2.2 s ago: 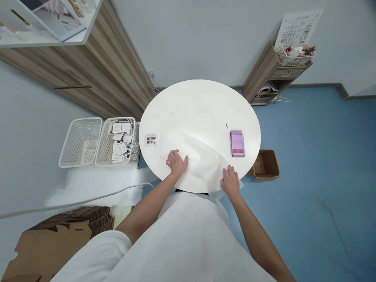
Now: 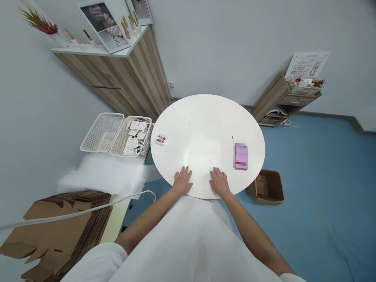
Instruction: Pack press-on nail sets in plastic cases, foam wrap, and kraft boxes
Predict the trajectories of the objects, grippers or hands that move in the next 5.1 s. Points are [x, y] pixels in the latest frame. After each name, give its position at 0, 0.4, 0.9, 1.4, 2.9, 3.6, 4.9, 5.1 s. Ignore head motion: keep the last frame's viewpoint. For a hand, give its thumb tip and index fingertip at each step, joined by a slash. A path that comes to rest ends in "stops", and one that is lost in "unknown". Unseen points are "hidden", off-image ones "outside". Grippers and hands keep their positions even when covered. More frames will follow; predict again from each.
white foam wrap sheet: [204, 164] [204, 158] stops
clear press-on nail case: [160, 139] [160, 139] [160, 139] [161, 140] [206, 171] [204, 174] stops
left hand: [190, 183]/[191, 173] [192, 186]/[191, 176] [190, 183]/[191, 174] [155, 143]/[152, 140] [199, 175]/[200, 172] [195, 193]/[195, 185] [192, 184]/[193, 185] [192, 177]/[193, 178]
right hand: [212, 180]/[211, 173] [213, 181]/[212, 175] [211, 179]/[211, 173] [171, 152]/[173, 146] [212, 178]/[211, 171] [214, 195]/[213, 189] [216, 186]/[214, 188] [217, 181]/[214, 180]

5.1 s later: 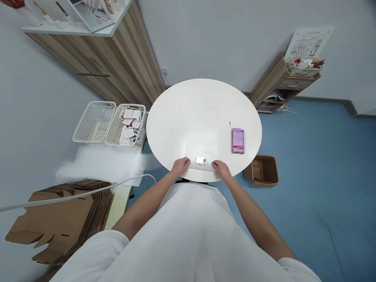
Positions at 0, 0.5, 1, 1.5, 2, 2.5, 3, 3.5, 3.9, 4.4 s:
white foam wrap sheet: [202, 146] [203, 146] [203, 146] [202, 151] [201, 149] [201, 147] [198, 150] stops
left hand: [190, 163]/[191, 163] [195, 169]/[199, 164] [196, 169]/[199, 164] [196, 174]/[199, 167] [197, 169]/[197, 162] [197, 164]/[198, 160] [193, 157]/[193, 157] [195, 169]/[197, 160] [194, 170]/[197, 162] [193, 160]/[193, 154]
right hand: [214, 165]/[212, 165] [213, 164]/[212, 164] [212, 166]/[210, 163] [204, 175]/[202, 168] [203, 167]/[203, 165] [205, 164]/[204, 157] [203, 158]/[203, 156] [205, 168]/[203, 161] [204, 170]/[203, 163] [204, 158]/[204, 156]

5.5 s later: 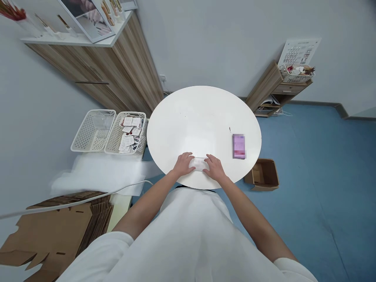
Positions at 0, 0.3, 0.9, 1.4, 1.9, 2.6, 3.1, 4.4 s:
white foam wrap sheet: [199, 158] [199, 159] [199, 168] [199, 160] [199, 157] [199, 156] [199, 168] [203, 160]
left hand: [194, 168]/[194, 159] [194, 172]/[197, 162] [194, 180]/[198, 172] [195, 168]/[196, 163] [187, 159]/[185, 155] [195, 171]/[197, 161] [194, 184]/[197, 175] [202, 177]/[202, 164]
right hand: [205, 170]/[204, 162] [205, 173]/[203, 164] [206, 181]/[203, 172] [206, 168]/[205, 164] [213, 161]/[214, 155] [204, 171]/[202, 162] [206, 185]/[204, 175] [214, 179]/[217, 173]

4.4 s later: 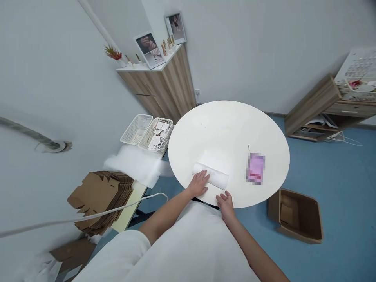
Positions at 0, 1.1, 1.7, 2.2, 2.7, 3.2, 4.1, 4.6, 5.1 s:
white foam wrap sheet: [211, 172] [211, 169] [206, 166] [207, 168] [205, 168] [207, 168] stops
left hand: [207, 188]/[210, 176] [207, 191]/[213, 179] [206, 191]/[212, 179] [203, 193]/[213, 181] [197, 180]/[194, 169] [202, 171]/[192, 168] [208, 177]/[207, 174] [204, 187]/[211, 177] [200, 183]/[206, 173]
right hand: [218, 195]/[225, 190] [221, 174]/[225, 173] [213, 175]/[210, 172] [216, 182]/[220, 174] [212, 182]/[213, 171] [211, 182]/[213, 171] [208, 181]/[209, 171] [214, 184]/[212, 170] [208, 181]/[205, 171]

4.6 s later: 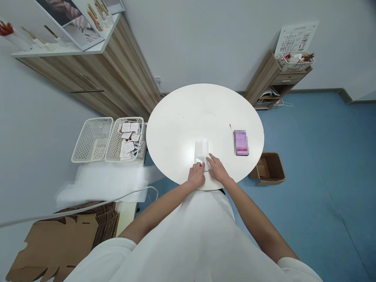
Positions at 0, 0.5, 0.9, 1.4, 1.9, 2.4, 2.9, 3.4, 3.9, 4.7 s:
white foam wrap sheet: [201, 157] [202, 157] [202, 160] [201, 161] [201, 160] [202, 159] [202, 161] [198, 159] [167, 141] [158, 133]
left hand: [203, 177]/[206, 165] [199, 175]/[201, 163] [197, 175]/[201, 163] [200, 170]/[197, 167] [198, 162]/[196, 155] [197, 163]/[193, 156] [193, 163]/[188, 160] [193, 164]/[191, 158] [167, 149]/[163, 143] [158, 147]/[153, 139]
right hand: [212, 170]/[206, 158] [204, 170]/[199, 161] [206, 175]/[200, 165] [204, 164]/[204, 166] [207, 164]/[208, 158] [211, 166]/[213, 159] [212, 167]/[212, 162] [205, 162]/[205, 157] [171, 148]/[175, 140] [160, 143]/[165, 136]

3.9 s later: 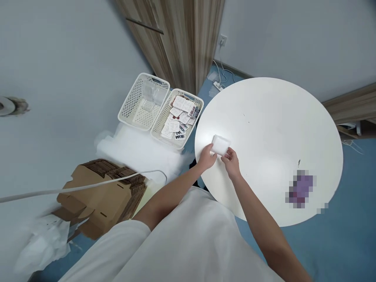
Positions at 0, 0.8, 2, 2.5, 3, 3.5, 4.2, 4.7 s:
white foam wrap sheet: [220, 145] [213, 129] stops
flat kraft box blank: [94, 200] [94, 200] [94, 200] [95, 197] [92, 197] [83, 207] [70, 216] [103, 199]
left hand: [215, 154]/[213, 143] [209, 148]/[206, 135] [135, 230]/[129, 224] [124, 211]/[122, 205] [112, 212]/[119, 209] [99, 229]/[105, 219] [101, 236]/[97, 227] [118, 212]/[107, 205]
right hand: [223, 157]/[229, 148] [216, 149]/[222, 140] [168, 206]/[165, 195] [128, 190]/[124, 180] [116, 196]/[119, 188] [116, 208]/[120, 190] [78, 215]/[79, 202] [118, 214]/[123, 198]

